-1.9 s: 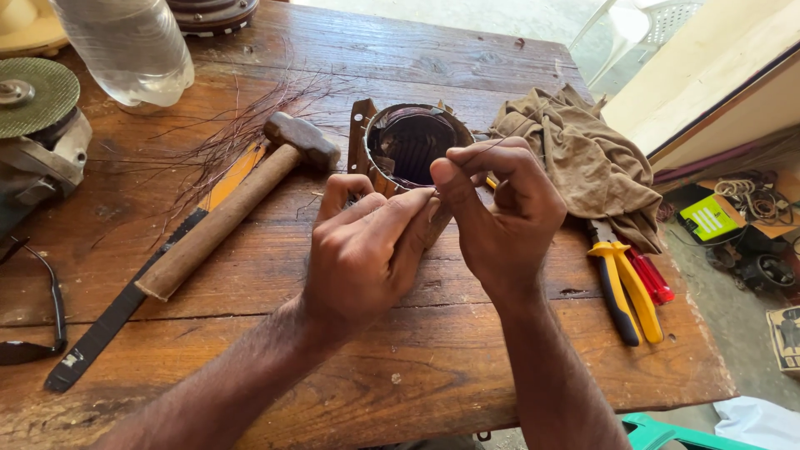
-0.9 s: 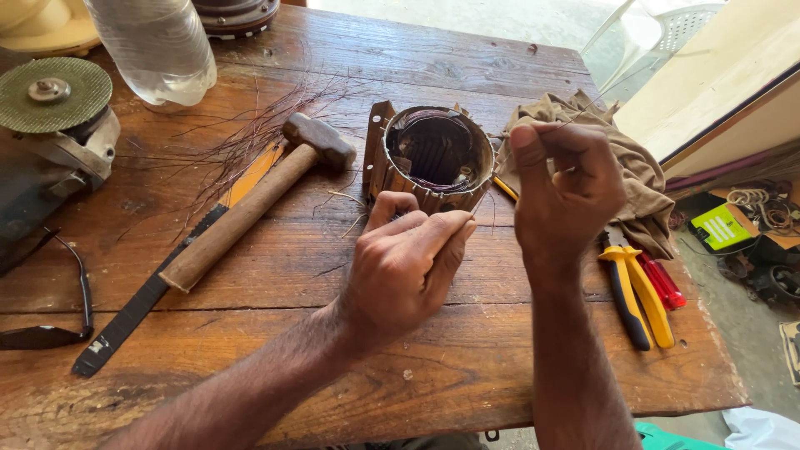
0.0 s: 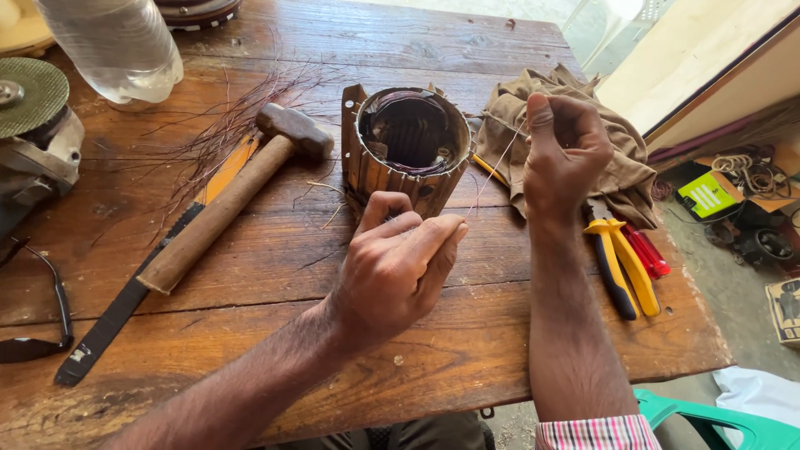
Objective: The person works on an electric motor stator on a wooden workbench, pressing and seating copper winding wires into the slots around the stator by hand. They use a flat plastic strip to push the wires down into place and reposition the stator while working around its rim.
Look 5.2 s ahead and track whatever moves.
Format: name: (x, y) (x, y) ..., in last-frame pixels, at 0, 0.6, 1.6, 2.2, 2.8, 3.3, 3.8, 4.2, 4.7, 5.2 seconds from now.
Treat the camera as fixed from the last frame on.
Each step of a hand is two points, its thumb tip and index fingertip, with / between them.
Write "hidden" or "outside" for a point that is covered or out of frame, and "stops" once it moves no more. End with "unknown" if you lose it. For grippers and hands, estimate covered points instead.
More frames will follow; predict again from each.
thin copper wire strand: (511, 143) (523, 154) (541, 170) (546, 180) (477, 127) (472, 118) (492, 136) (471, 135) (471, 136) (428, 102)
left hand: (462, 235)/(462, 225) (474, 252)/(473, 244) (478, 263)/(474, 255) (478, 264)/(474, 256) (438, 197)/(435, 184) (412, 172)/(407, 163) (433, 189)/(427, 183) (405, 174)/(406, 159) (399, 170)/(401, 152) (376, 138)/(371, 133)
right hand: (537, 99)/(541, 104) (549, 100)/(553, 108) (593, 96)/(598, 107) (620, 97)/(623, 112) (666, 112)/(616, 100) (606, 95)/(565, 100) (619, 93)/(591, 95) (601, 107)/(574, 113) (593, 116)/(573, 106) (623, 117)/(610, 108)

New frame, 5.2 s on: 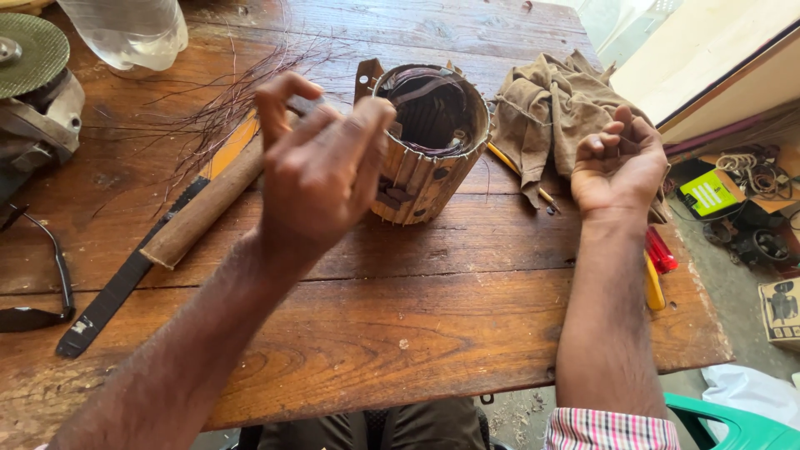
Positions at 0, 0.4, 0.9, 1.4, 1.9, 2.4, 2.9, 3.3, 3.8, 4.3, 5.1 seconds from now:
left hand: (391, 117)/(385, 112) (224, 12)/(233, 14) (200, 40)/(185, 49) (386, 120)/(380, 93) (440, 181)/(424, 143) (440, 179)/(425, 142) (441, 178)/(426, 144) (440, 179)/(424, 143) (439, 179)/(421, 144) (438, 179)/(421, 140) (444, 179)/(433, 106)
right hand: (641, 108)/(629, 98) (612, 98)/(581, 105) (599, 100)/(574, 109) (548, 103)/(552, 98) (484, 145)/(492, 120) (467, 143)/(481, 118) (465, 153)/(446, 143) (466, 147)/(451, 152) (460, 142)/(450, 148) (454, 130)/(444, 134) (451, 121)/(457, 109)

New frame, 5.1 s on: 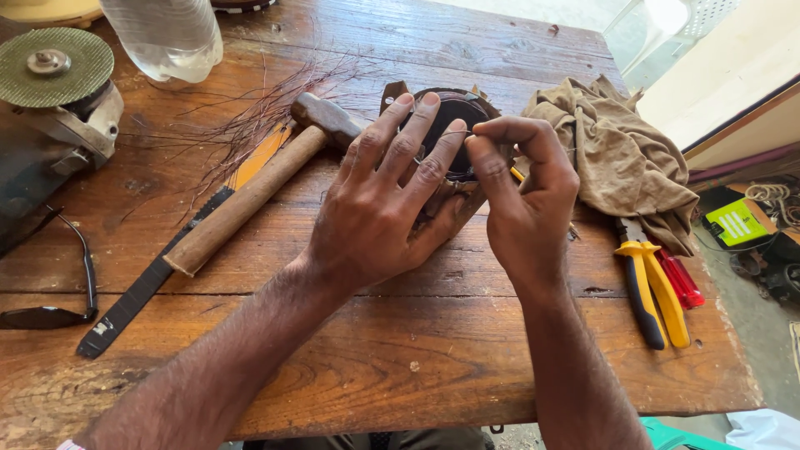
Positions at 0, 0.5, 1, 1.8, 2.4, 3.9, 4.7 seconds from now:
thin copper wire strand: (470, 131) (459, 127) (481, 125) (478, 111) hidden (367, 89) (365, 52)
left hand: (464, 200)/(457, 128) (459, 193)/(439, 136) (468, 199)/(467, 121) (460, 193)/(485, 151) (406, 161)/(433, 122) (438, 160)/(435, 141) (450, 167)/(444, 145)
right hand: (474, 144)/(480, 132) (475, 143)/(477, 131) (493, 140)/(500, 131) (531, 152)/(514, 131) (492, 162)/(493, 156) (519, 144)/(534, 130) (491, 153)/(505, 118)

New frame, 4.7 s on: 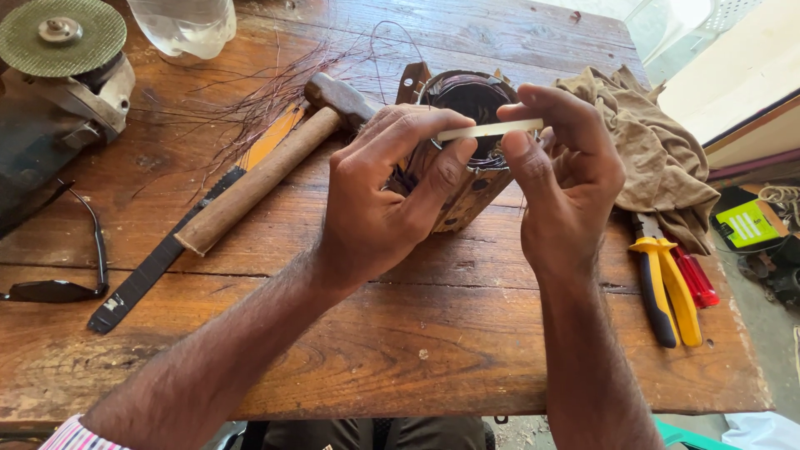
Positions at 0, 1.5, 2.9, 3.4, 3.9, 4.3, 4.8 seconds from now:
thin copper wire strand: (385, 25) (380, 40) hidden (491, 144) (510, 132) (519, 110) (400, 40)
flat white plastic strip: (490, 129) (490, 132) (342, 162) stops
left hand: (468, 151)/(463, 128) (464, 157)/(455, 129) (456, 170)/(466, 170) (471, 160)/(477, 133) (445, 141)/(465, 120) (411, 100)/(433, 94) (382, 69)/(380, 63)
right hand: (511, 138)/(527, 102) (518, 133)/(535, 145) (497, 155)/(548, 119) (499, 151)/(509, 147) (531, 130)/(552, 138) (582, 120)/(595, 130) (607, 111)/(636, 117)

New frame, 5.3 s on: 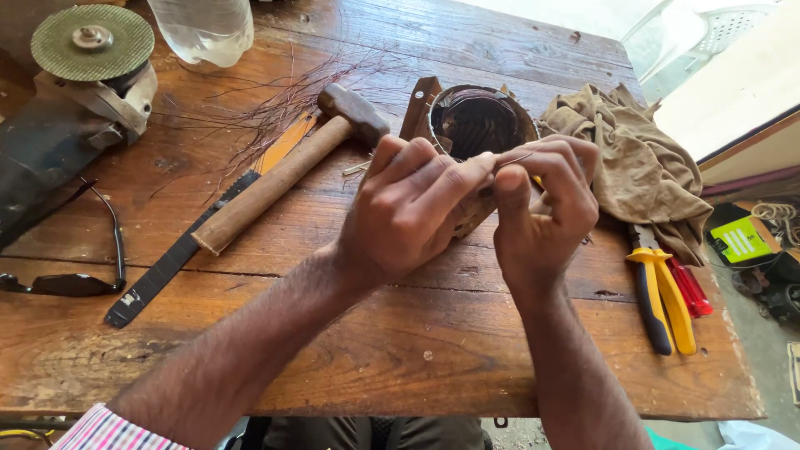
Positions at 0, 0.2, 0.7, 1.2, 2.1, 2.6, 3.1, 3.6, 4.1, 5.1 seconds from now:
thin copper wire strand: (510, 160) (499, 174) (569, 152) hidden hidden hidden hidden hidden hidden hidden
left hand: (487, 189)/(484, 162) (490, 194)/(489, 167) (487, 190)/(488, 167) (370, 64)/(374, 58) (430, 124)/(424, 101) (476, 189)/(461, 161) (476, 187)/(467, 156) (477, 188)/(468, 155) (474, 192)/(468, 159) (475, 196)/(473, 154)
right hand: (497, 165)/(501, 169) (518, 146)/(527, 162) (692, 113)/(665, 140) (703, 137)/(669, 133) (635, 129)/(625, 128) (525, 166)/(502, 174) (503, 160)/(492, 160) (500, 173)/(487, 159) (500, 167)/(488, 169) (494, 166)/(482, 168)

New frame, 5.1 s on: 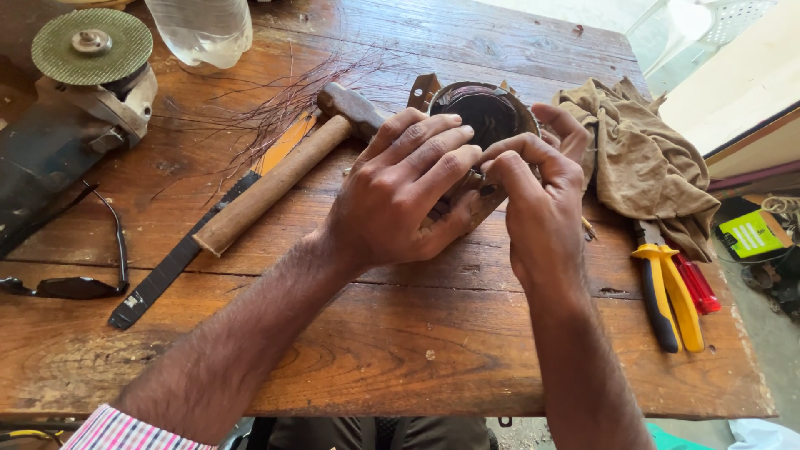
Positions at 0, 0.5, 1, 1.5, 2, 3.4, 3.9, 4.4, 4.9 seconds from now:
thin copper wire strand: hidden hidden hidden hidden hidden (475, 144) (460, 144) (442, 145) (421, 146)
left hand: (477, 194)/(474, 151) (473, 189)/(472, 147) (456, 170)/(456, 160) (458, 169)/(461, 153) (457, 166)/(460, 150) (458, 168)/(468, 153) (458, 163)/(470, 102) (462, 155)/(485, 116) (446, 152)/(451, 110)
right hand: (496, 163)/(483, 165) (494, 161)/(485, 162) (492, 163)/(482, 164) (491, 163)/(488, 163) (497, 164)/(485, 166) (498, 150)/(491, 150) (501, 135)/(516, 116) (503, 132)/(521, 110) (488, 154)/(489, 117)

